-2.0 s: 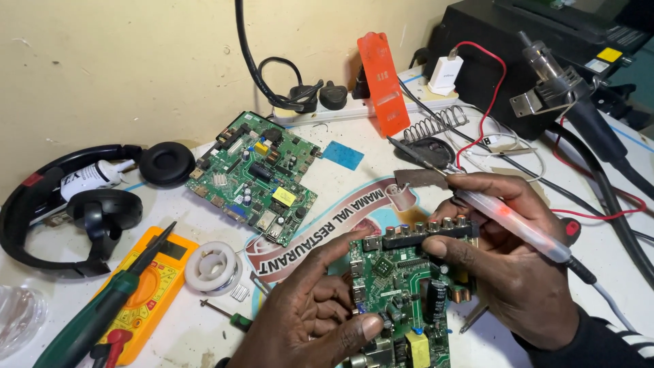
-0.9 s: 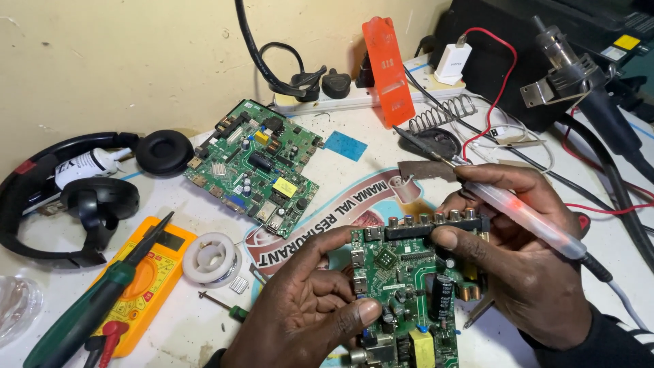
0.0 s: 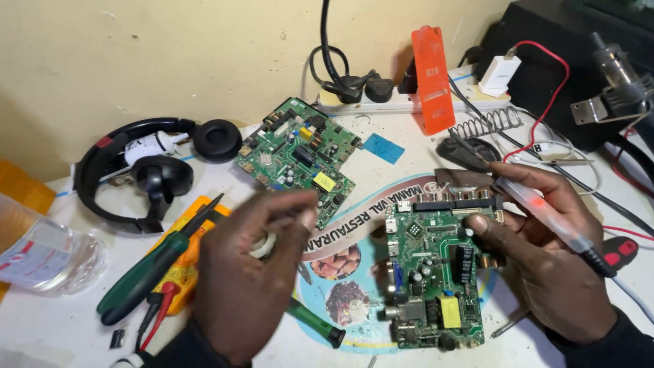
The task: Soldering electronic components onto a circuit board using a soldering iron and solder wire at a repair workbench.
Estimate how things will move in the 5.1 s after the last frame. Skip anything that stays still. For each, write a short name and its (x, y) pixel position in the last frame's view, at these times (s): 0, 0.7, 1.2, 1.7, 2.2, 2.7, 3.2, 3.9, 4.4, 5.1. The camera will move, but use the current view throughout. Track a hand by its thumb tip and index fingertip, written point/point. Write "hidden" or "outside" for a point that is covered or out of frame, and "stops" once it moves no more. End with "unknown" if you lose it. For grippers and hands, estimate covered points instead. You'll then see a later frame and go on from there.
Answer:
green circuit board with black heatsink: (437, 268) (422, 281) (413, 278) (415, 274) (416, 263) stops
soldering iron with translucent handle: (526, 196) (491, 215) (469, 232) (513, 223) (480, 234) (501, 258) (489, 257) stops
white solder wire spool: (264, 243) (238, 209) (306, 239) (352, 255) (343, 255) stops
left hand: (320, 225)/(325, 203) (259, 199)/(265, 171) (334, 225)/(330, 234) (358, 255)/(362, 240) (353, 266)/(367, 238) (352, 264)/(366, 217) (355, 263)/(369, 216) (356, 263)/(367, 208) (353, 266)/(367, 209) (359, 261)/(364, 203)
right hand: (472, 221)/(494, 172) (443, 251)/(446, 188) (428, 267)/(427, 202) (520, 226)/(489, 195) (477, 237)/(444, 210) (495, 252)/(480, 235) (479, 251)/(463, 238) (478, 254)/(464, 239) stops

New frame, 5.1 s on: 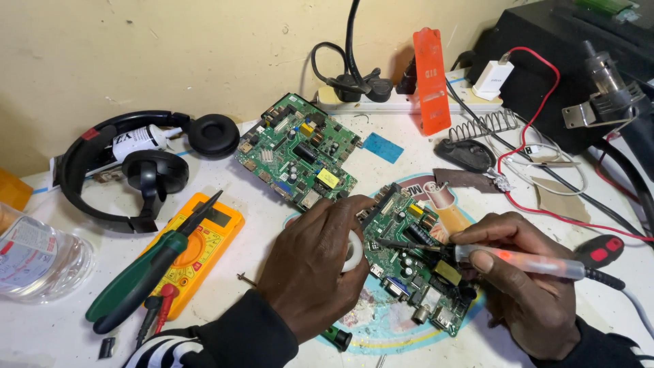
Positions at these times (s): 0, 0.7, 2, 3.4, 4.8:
soldering iron with translucent handle: (490, 255) (485, 230) (576, 183) (487, 230) (489, 227)
left hand: (364, 259)/(371, 200) (363, 258)/(374, 203) (355, 244)/(362, 197) (367, 250)/(369, 180) (373, 253)/(378, 180)
right hand: (480, 252)/(464, 238) (477, 228)/(456, 218) (579, 180)/(556, 170) (482, 227)/(460, 220) (484, 226)/(463, 219)

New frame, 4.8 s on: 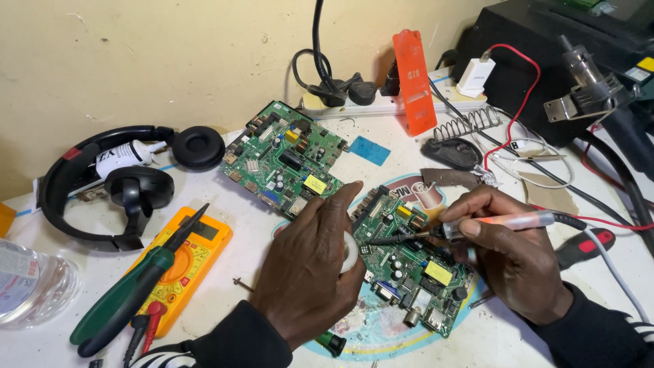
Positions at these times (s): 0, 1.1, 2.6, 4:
soldering iron with translucent handle: (474, 226) (476, 231) (485, 221) (472, 242)
right hand: (469, 225)/(449, 219) (471, 233)/(452, 223) (494, 222)/(469, 211) (463, 243)/(447, 231)

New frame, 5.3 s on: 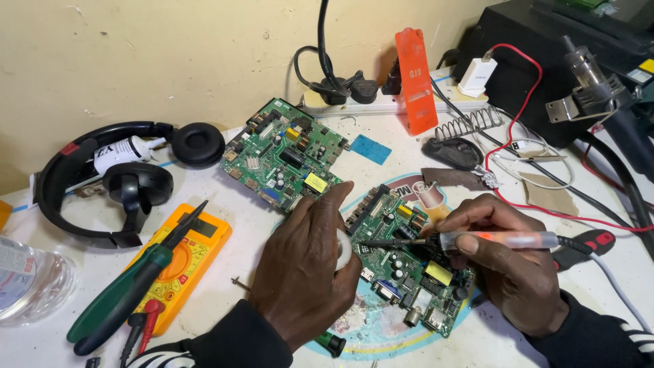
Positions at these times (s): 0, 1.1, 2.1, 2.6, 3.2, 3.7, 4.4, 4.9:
soldering iron with translucent handle: (473, 240) (475, 240) (477, 236) (478, 236) (537, 202) (527, 211) (479, 246) (498, 221)
left hand: (355, 256)/(353, 185) (352, 258)/(355, 186) (353, 258)/(356, 187) (354, 259)/(357, 187) (350, 253)/(357, 198) (328, 241)/(334, 229) (341, 244)/(334, 251) (387, 241)/(353, 196)
right hand: (465, 238)/(446, 230) (467, 239)/(448, 230) (470, 233)/(450, 225) (469, 230)/(450, 225) (537, 202)/(513, 190) (507, 206)/(500, 193) (467, 253)/(453, 223) (510, 240)/(486, 195)

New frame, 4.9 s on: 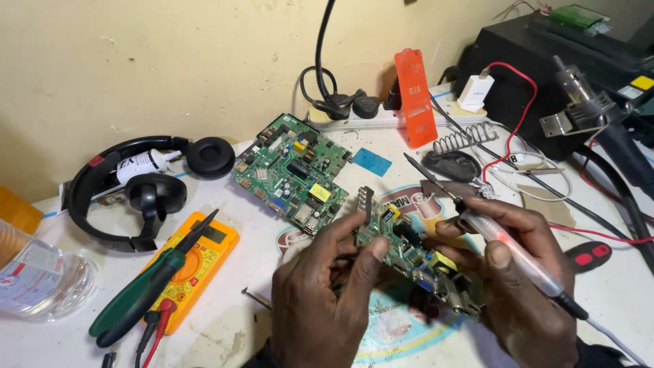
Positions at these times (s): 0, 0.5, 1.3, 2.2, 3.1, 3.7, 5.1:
green circuit board with black heatsink: (411, 256) (377, 249) (386, 262) (386, 263) (387, 262) (388, 264) (382, 229)
soldering iron with translucent handle: (488, 230) (471, 257) (513, 257) (500, 264) (501, 263) (540, 238) (553, 203)
left hand: (383, 247)/(353, 206) (396, 272)/(365, 215) (363, 266)/(350, 209) (362, 274)/(354, 214) (363, 274)/(355, 214) (365, 271)/(353, 215) (365, 242)/(328, 207)
right hand: (498, 248)/(478, 206) (469, 290)/(453, 236) (515, 272)/(510, 239) (506, 277)/(501, 245) (510, 277)/(501, 246) (562, 244)/(546, 217) (544, 189)/(542, 185)

